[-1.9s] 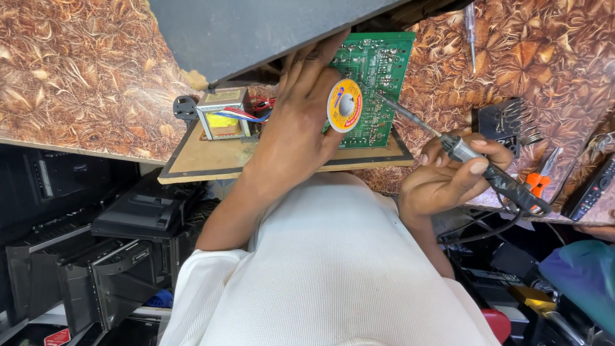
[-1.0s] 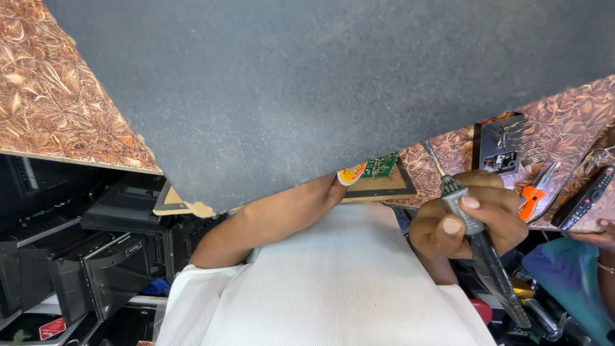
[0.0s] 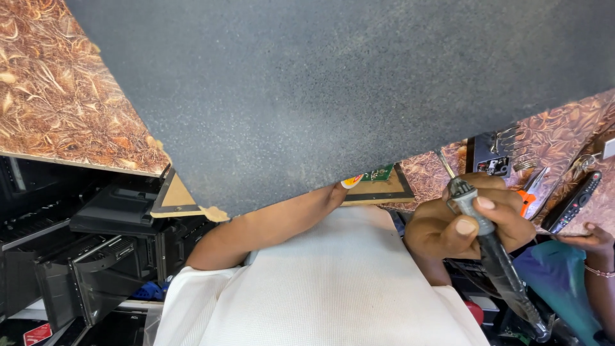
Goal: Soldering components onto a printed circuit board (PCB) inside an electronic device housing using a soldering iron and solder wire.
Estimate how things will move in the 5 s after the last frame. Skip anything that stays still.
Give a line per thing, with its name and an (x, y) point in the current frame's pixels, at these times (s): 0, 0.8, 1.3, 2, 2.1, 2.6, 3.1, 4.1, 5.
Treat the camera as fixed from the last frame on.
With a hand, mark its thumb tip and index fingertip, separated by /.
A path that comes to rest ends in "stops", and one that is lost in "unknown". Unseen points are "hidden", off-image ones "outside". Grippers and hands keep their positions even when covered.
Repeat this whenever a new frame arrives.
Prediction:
soldering iron: (471, 207) (490, 223) (469, 230) (466, 207) (458, 212) (454, 199) (445, 198) (437, 185) (435, 183)
solder wire spool with yellow label: (352, 181) (339, 192) (291, 228) (310, 201) (308, 188) (324, 184) (346, 163) (339, 143) (342, 139)
left hand: (341, 171)/(334, 164) (337, 187)/(336, 180) (308, 209)/(296, 206) (300, 190)/(306, 186) (296, 181)/(304, 176) (308, 175)/(315, 177) (335, 163)/(336, 151) (334, 147)/(332, 123) (335, 142)/(331, 121)
right hand: (481, 210)/(483, 215) (490, 248)/(505, 222) (466, 252)/(477, 224) (482, 234)/(479, 198) (473, 239)/(468, 202) (461, 221)/(462, 194) (455, 211)/(460, 192) (449, 196)/(452, 177) (450, 194)/(453, 176)

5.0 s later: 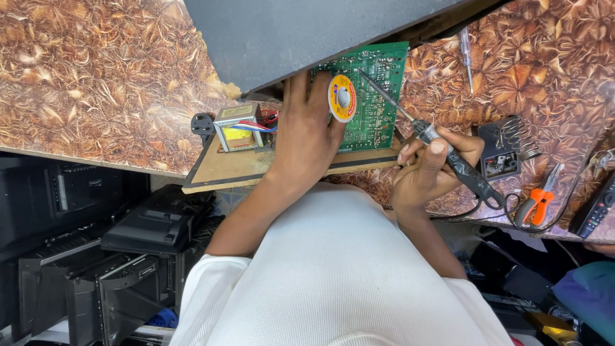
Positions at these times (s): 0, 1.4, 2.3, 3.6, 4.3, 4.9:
soldering iron: (430, 137) (427, 138) (418, 142) (414, 146) (427, 144) (429, 139)
left hand: (337, 103)/(331, 80) (336, 106)/(330, 84) (334, 104)/(329, 83) (335, 105)/(329, 85) (347, 108)/(341, 86) (343, 105)/(343, 77)
right hand: (444, 144)/(447, 131) (443, 145)/(444, 135) (430, 150)/(436, 143) (424, 152)/(431, 146) (448, 156)/(448, 146) (447, 146)/(441, 139)

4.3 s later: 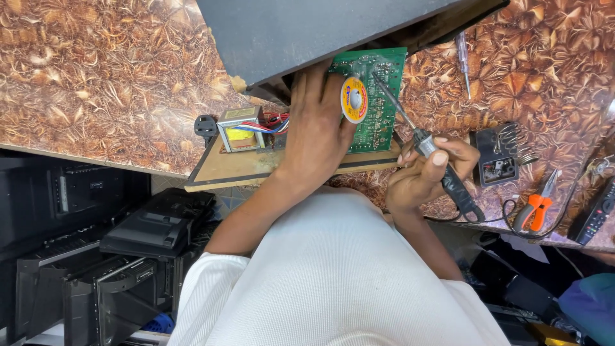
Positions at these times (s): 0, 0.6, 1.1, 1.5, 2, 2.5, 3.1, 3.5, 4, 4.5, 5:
right hand: (445, 156)/(445, 147) (444, 145)/(439, 139) (447, 144)/(441, 137) (446, 145)/(441, 139) (446, 144)/(440, 138) (445, 144)/(440, 138) (435, 147)/(435, 140) (435, 148)/(436, 143) (438, 148)/(439, 140) (443, 152)/(450, 141) (433, 149)/(442, 143)

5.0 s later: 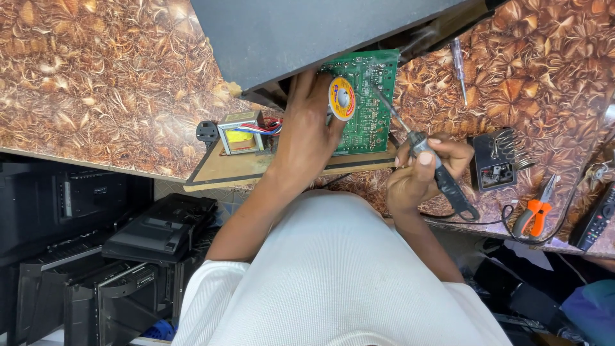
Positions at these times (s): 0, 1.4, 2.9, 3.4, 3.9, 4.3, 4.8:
solder wire spool with yellow label: (342, 99) (344, 100) (345, 101) (346, 101) (345, 101) (329, 101) (322, 110)
left hand: (338, 108)/(336, 85) (336, 110)/(335, 94) (341, 111)/(343, 77) (335, 111)/(336, 94) (336, 110)/(336, 93) (343, 104)/(335, 90) (342, 112)/(325, 98)

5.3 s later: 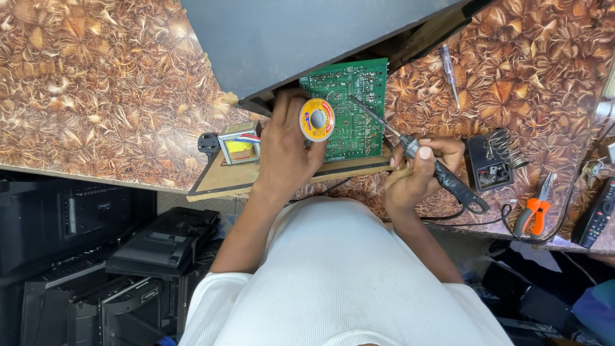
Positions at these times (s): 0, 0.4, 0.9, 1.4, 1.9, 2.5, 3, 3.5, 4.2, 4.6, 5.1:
soldering iron: (413, 148) (413, 147) (413, 152) (412, 153) (412, 152) (408, 152) (400, 153) (397, 158) (409, 163) (419, 169) (406, 161)
left hand: (321, 124)/(316, 107) (323, 126)/(316, 111) (324, 130)/(319, 121) (326, 130)/(319, 117) (326, 130)/(320, 111) stops
right hand: (428, 147)/(431, 144) (426, 149)/(430, 145) (428, 151)/(431, 149) (429, 153)/(434, 151) (429, 153)/(432, 150) (423, 152)/(427, 146) (411, 155)/(414, 151) (399, 160)/(404, 157) (410, 169)/(422, 160) (414, 177)/(429, 170) (410, 171)/(419, 165)

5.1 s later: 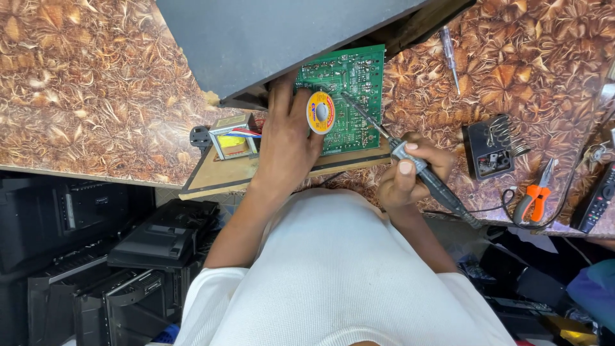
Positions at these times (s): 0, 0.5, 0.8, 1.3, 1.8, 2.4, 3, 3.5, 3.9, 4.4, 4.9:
right hand: (408, 163)/(417, 156) (398, 161)/(406, 152) (397, 158)/(402, 149) stops

